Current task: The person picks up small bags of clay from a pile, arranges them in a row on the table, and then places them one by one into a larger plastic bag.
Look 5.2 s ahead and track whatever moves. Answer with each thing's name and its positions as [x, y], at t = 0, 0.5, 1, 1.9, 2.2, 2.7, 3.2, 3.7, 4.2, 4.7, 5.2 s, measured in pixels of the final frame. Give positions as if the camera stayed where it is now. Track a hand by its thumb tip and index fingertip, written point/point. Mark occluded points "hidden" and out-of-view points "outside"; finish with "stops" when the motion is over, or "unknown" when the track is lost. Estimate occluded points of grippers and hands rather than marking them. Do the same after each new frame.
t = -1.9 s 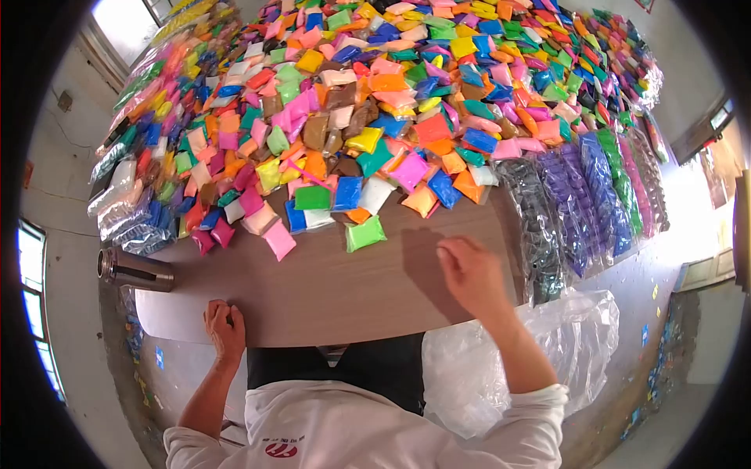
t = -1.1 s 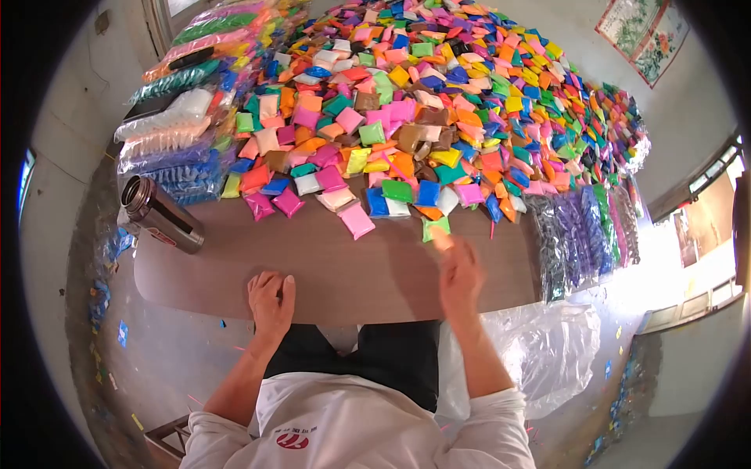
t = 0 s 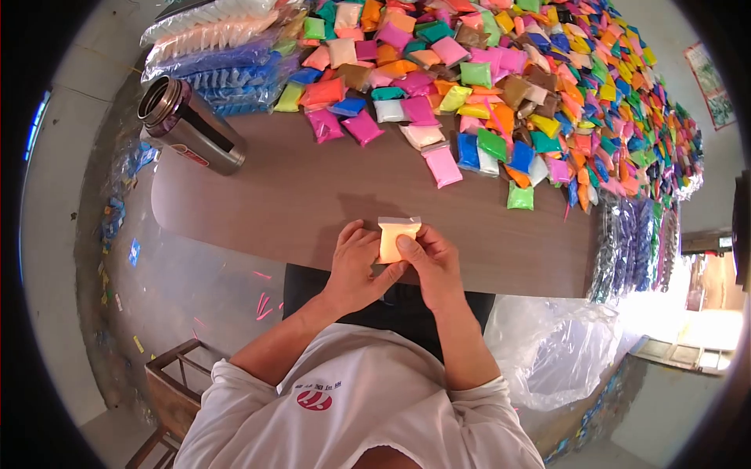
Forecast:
light orange clay bag: [397, 240] [404, 238] [294, 174] [283, 173] stops
salmon pink clay bag: hidden hidden hidden [312, 101] [312, 100] [332, 131] [374, 233] [385, 236] [371, 218] [319, 177] [315, 179]
left hand: [404, 266]/[395, 246] [395, 257]/[392, 253] [395, 263]/[393, 253] [390, 265]/[382, 270] [389, 265]/[383, 269] [380, 258]/[380, 257] [380, 251]/[383, 242] [387, 254]/[382, 239] [370, 238]/[376, 246] [392, 261]/[383, 262] [392, 263]/[386, 258]
right hand: [404, 236]/[398, 234] [403, 237]/[404, 227] [292, 178]/[302, 169] [348, 104]/[342, 85] [316, 101]/[322, 86] [340, 148]/[340, 122] [379, 237]/[371, 206] [392, 238]/[386, 230] [372, 226]/[368, 215] [321, 174]/[327, 159] [320, 175]/[324, 160]

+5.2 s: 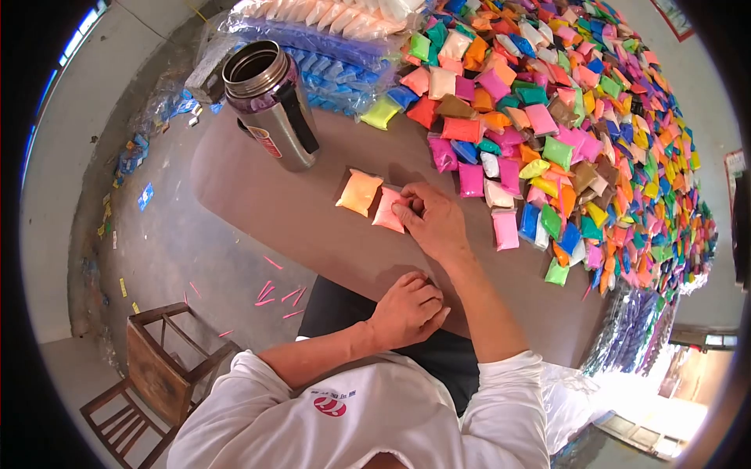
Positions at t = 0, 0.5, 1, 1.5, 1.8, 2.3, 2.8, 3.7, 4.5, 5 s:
salmon pink clay bag: [391, 210] [392, 210] [392, 210] [392, 210] [392, 210] [392, 210] [404, 202] [450, 102] stops
salmon pink clay bag: [415, 81] [415, 81] [415, 81] [425, 75] [444, 93] [504, 127] [429, 110] stops
light orange clay bag: hidden hidden hidden hidden hidden hidden hidden [533, 116] [456, 292] [456, 294]
right hand: [397, 208]/[404, 193] [416, 180]/[419, 176] [424, 86]/[419, 75] [426, 79]/[430, 71] [458, 98]/[457, 98] [510, 129]/[504, 118] [398, 219]/[414, 189] [539, 115]/[538, 114] [480, 283]/[469, 276] [459, 296]/[455, 279]

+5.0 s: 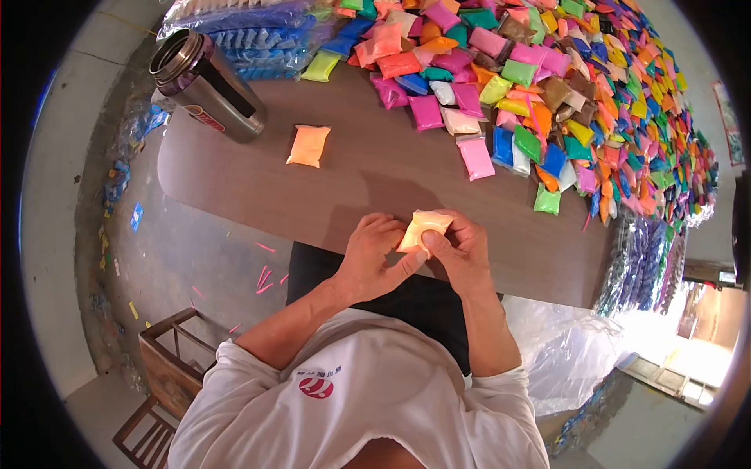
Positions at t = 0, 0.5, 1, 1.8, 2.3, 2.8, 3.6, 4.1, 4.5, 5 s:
light orange clay bag: [425, 232] [427, 225] [345, 155] stops
light orange clay bag: hidden hidden hidden hidden outside [446, 235] [410, 169] [382, 164] stops
left hand: [423, 256]/[412, 245] [418, 239]/[411, 246] [413, 252]/[411, 250] stops
right hand: [425, 232]/[421, 216] [426, 225]/[421, 216] [344, 149]/[355, 141] [451, 3]/outside [447, 4]/outside [443, 247]/[440, 226] [414, 174]/[416, 168] [391, 167]/[404, 142] [448, 151]/[454, 139] [492, 82]/[489, 63]

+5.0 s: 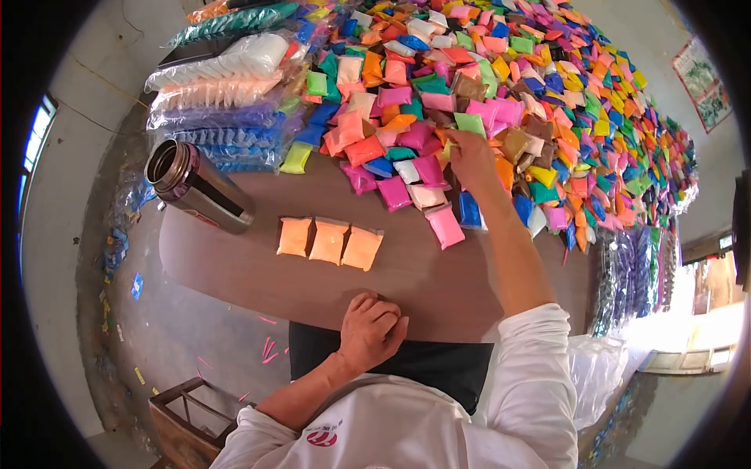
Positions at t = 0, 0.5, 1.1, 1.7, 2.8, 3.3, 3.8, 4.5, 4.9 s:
light orange clay bag: hidden hidden [440, 151] [408, 301] [398, 257] stops
right hand: [452, 149]/[447, 131] [453, 169]/[446, 144] [457, 152]/[450, 143] [416, 300]/[406, 292] [401, 254]/[416, 253] [399, 262]/[407, 258] [487, 215]/[487, 209] [466, 136]/[483, 126] [400, 120]/[405, 110]

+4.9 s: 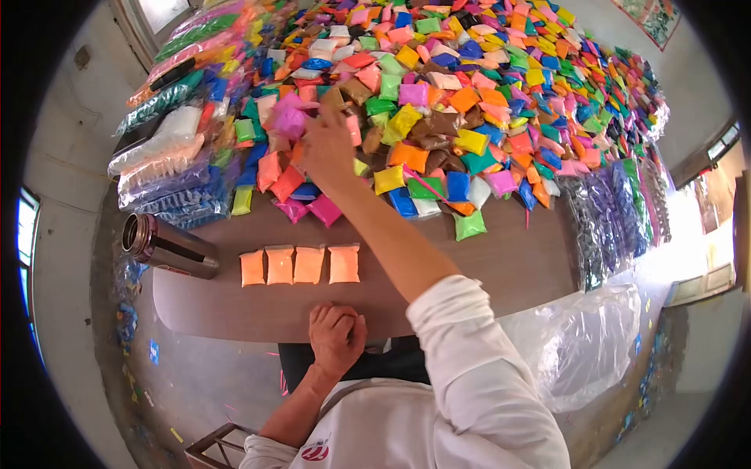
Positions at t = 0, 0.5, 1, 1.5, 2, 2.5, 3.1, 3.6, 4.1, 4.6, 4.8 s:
light orange clay bag: hidden hidden hidden hidden [408, 153] [403, 149] [395, 257] [356, 306] [362, 304] [382, 266] [375, 265]
right hand: [306, 141]/[308, 131] [436, 156]/[440, 137] [401, 150]/[406, 142] [433, 130]/[426, 124] [418, 159]/[422, 147] [400, 154]/[417, 146] [384, 276]/[386, 257] [358, 314]/[358, 305] [361, 318]/[362, 307] [383, 275]/[389, 257] [376, 274]/[384, 249]

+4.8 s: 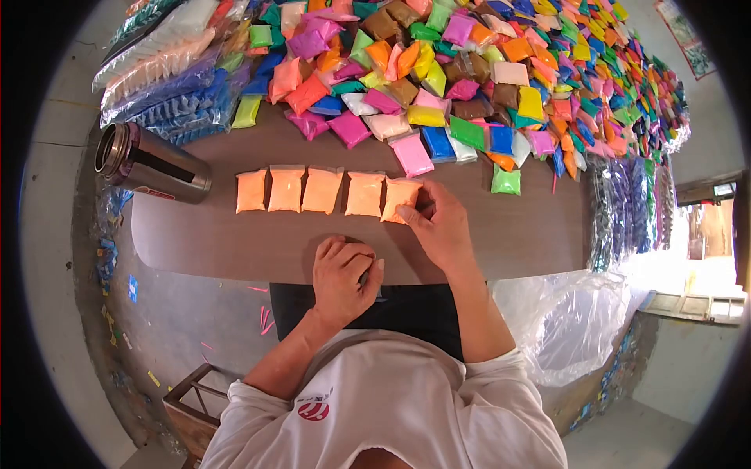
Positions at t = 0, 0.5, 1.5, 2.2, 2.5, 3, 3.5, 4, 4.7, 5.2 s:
light orange clay bag: [400, 200] [395, 197] [381, 196] stops
salmon pink clay bag: hidden hidden hidden hidden hidden [542, 116] [529, 112] [495, 187] [376, 252] [407, 230]
dark green clay bag: [467, 134] [467, 134] [467, 134] [427, 99] [421, 102] stops
right hand: [402, 211]/[414, 183] [402, 208]/[413, 196] [476, 152]/[487, 137] [428, 146]/[432, 115] [522, 124]/[550, 112] [471, 87]/[478, 79] [526, 112]/[538, 119] [491, 191]/[488, 170] [390, 238]/[378, 243] [413, 225]/[414, 211]

